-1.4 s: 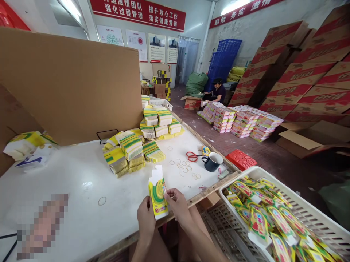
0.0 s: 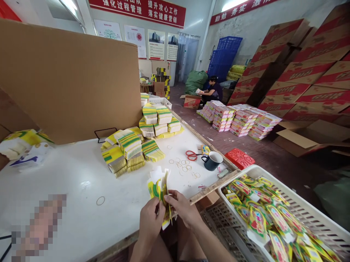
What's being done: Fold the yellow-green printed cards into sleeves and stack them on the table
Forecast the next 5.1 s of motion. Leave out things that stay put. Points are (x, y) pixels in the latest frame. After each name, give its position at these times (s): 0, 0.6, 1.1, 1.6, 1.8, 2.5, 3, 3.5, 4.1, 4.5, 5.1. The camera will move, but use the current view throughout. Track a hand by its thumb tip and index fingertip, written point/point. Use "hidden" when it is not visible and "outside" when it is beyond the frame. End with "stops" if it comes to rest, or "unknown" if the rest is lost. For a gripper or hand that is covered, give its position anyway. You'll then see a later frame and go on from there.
yellow-green printed card sleeve: (165, 203) (168, 199) (166, 212) (165, 208) (168, 215) (172, 227) (171, 221) (169, 220) (177, 218) (227, 204) hidden
yellow-green printed card sleeve: hidden hidden hidden hidden hidden (159, 187) (159, 187) (159, 187) (159, 187) (162, 192) (167, 202)
left hand: (161, 201)/(160, 212) (163, 198)/(166, 191) (161, 199)/(164, 199) (163, 209)/(148, 189) (165, 216)/(156, 192) (168, 220)/(163, 195) (170, 216)/(170, 198) (168, 212)/(166, 195) (174, 211)/(170, 194) (171, 204)/(160, 188) (168, 212)/(171, 212)
right hand: (167, 194)/(167, 192) (164, 203)/(168, 188) (167, 200)/(164, 204) (174, 199)/(171, 196) (174, 204)/(171, 187) (175, 199)/(170, 188) (173, 212)/(169, 197) (172, 207)/(169, 194) (181, 194)/(177, 193) (222, 195)/(218, 192) (171, 204)/(168, 190)

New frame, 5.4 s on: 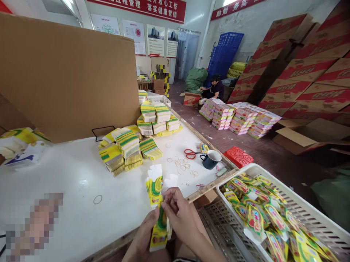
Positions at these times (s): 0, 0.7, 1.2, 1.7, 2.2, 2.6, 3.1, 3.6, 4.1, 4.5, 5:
yellow-green printed card sleeve: (161, 222) (165, 212) (170, 226) (170, 222) (167, 223) (184, 217) hidden hidden hidden hidden hidden
yellow-green printed card sleeve: (155, 186) (155, 186) (155, 186) (155, 186) (155, 186) (155, 186) (154, 188) (156, 200) (162, 215) (165, 209) (167, 225)
left hand: (159, 205)/(170, 208) (160, 208)/(152, 191) (165, 219)/(157, 195) (167, 216)/(166, 198) (165, 216)/(163, 197) (175, 211)/(172, 193) (153, 200)/(150, 206) (159, 213)/(154, 220) (158, 206)/(164, 202) (161, 204)/(158, 197) (163, 219)/(161, 202)
right hand: (164, 204)/(163, 198) (169, 198)/(170, 188) (172, 198)/(169, 199) (172, 212)/(167, 197) (170, 208)/(166, 196) (187, 197)/(184, 196) (191, 193)/(188, 189) (163, 201)/(157, 185) (161, 200)/(161, 194) (168, 196)/(168, 197) (169, 204)/(167, 201)

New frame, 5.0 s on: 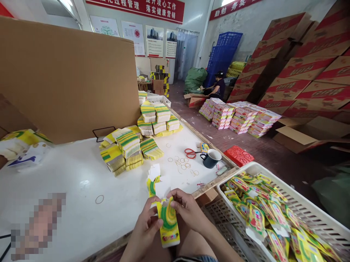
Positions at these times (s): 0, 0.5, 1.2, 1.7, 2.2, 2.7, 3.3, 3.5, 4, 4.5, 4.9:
yellow-green printed card sleeve: (154, 183) (154, 183) (154, 183) (154, 183) (155, 186) (160, 200) (165, 218) (169, 215) (172, 235) (171, 224) (170, 225)
left hand: (165, 217)/(162, 200) (165, 218)/(161, 197) (166, 215)/(166, 195) (169, 215)/(167, 196) (154, 196)/(150, 200) (162, 212)/(160, 218) (162, 205)/(166, 204) (165, 208)/(159, 196) (165, 224)/(165, 204) (167, 218)/(167, 199) (166, 218)/(166, 197)
right hand: (170, 202)/(168, 200) (174, 195)/(173, 197) (172, 210)/(167, 194) (175, 201)/(171, 199) (219, 188)/(218, 185) (163, 201)/(160, 187) (169, 201)/(170, 196) (173, 199)/(173, 196) (174, 203)/(169, 206) (177, 199)/(171, 198) (174, 212)/(169, 197)

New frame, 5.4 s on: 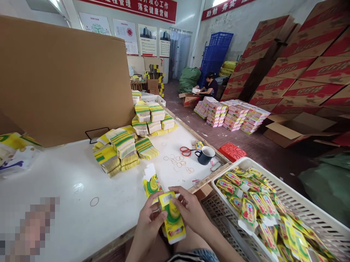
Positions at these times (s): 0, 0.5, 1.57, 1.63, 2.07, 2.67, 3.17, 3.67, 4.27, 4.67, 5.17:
yellow-green printed card sleeve: (172, 217) (231, 182) hidden hidden hidden hidden hidden hidden hidden hidden hidden
yellow-green printed card sleeve: (151, 184) (151, 186) (150, 200) (150, 200) (151, 201) (147, 218) (147, 211) (149, 225) (154, 209) (156, 216) (160, 221)
left hand: (170, 209)/(165, 193) (154, 196)/(146, 190) (145, 199)/(155, 194) (146, 199)/(154, 193) (147, 206)/(152, 196) (148, 198)/(153, 197) (163, 212)/(158, 212) (154, 208)/(158, 219) (155, 205)/(154, 204) (154, 212)/(150, 192) (158, 216)/(157, 195)
right hand: (174, 199)/(169, 191) (225, 180)/(226, 176) (157, 193)/(159, 195) (156, 194)/(159, 196) (155, 195)/(159, 199) (157, 206)/(148, 188) (157, 209)/(148, 209) (157, 208)/(153, 212) (161, 198)/(161, 208) (162, 202)/(159, 192) (166, 196)/(161, 192)

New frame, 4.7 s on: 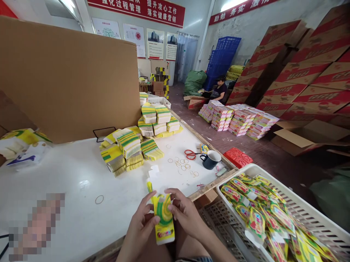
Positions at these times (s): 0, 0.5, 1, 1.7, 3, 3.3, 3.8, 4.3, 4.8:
yellow-green printed card sleeve: (164, 218) (167, 224) (167, 222) (166, 219) hidden hidden hidden hidden hidden
yellow-green printed card sleeve: (153, 180) (153, 180) (153, 180) (153, 180) (156, 188) (155, 196) (155, 203) (161, 210) (168, 229)
left hand: (160, 214)/(156, 193) (164, 218)/(163, 197) (165, 214)/(165, 195) (168, 213)/(167, 195) (157, 202)/(155, 191) (148, 198)/(152, 193) (154, 200)/(156, 195) (158, 208)/(150, 188) (164, 224)/(165, 208)
right hand: (169, 205)/(165, 194) (172, 199)/(167, 194) (171, 210)/(166, 196) (172, 208)/(169, 194) (166, 193)/(165, 191) (164, 195)/(165, 195) (161, 205)/(162, 206) (166, 205)/(165, 186) (170, 201)/(165, 208)

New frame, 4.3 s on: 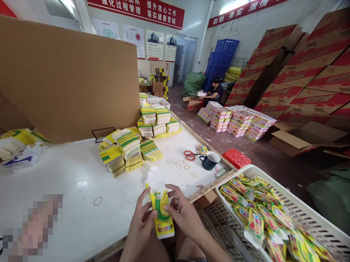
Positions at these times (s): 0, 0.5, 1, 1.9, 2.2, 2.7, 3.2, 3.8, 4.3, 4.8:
yellow-green printed card sleeve: (162, 212) (169, 232) (168, 225) (165, 222) (192, 206) hidden hidden hidden hidden hidden
yellow-green printed card sleeve: (152, 180) (152, 180) (152, 180) (152, 180) (152, 180) (156, 188) (159, 194) (164, 201) (170, 213) (175, 235)
left hand: (157, 209)/(150, 189) (164, 226)/(165, 210) (164, 218)/(164, 198) (162, 215)/(162, 195) (171, 207)/(169, 191) (160, 211)/(159, 196) (148, 199)/(149, 193) (156, 199)/(159, 193) (160, 205)/(151, 188) (164, 219)/(158, 193)
right hand: (166, 206)/(165, 188) (170, 203)/(165, 210) (174, 200)/(166, 200) (169, 206)/(165, 197) (196, 195)/(192, 192) (164, 197)/(166, 191) (165, 194)/(167, 195) (164, 207)/(164, 208) (168, 207)/(168, 188) (172, 202)/(172, 207)

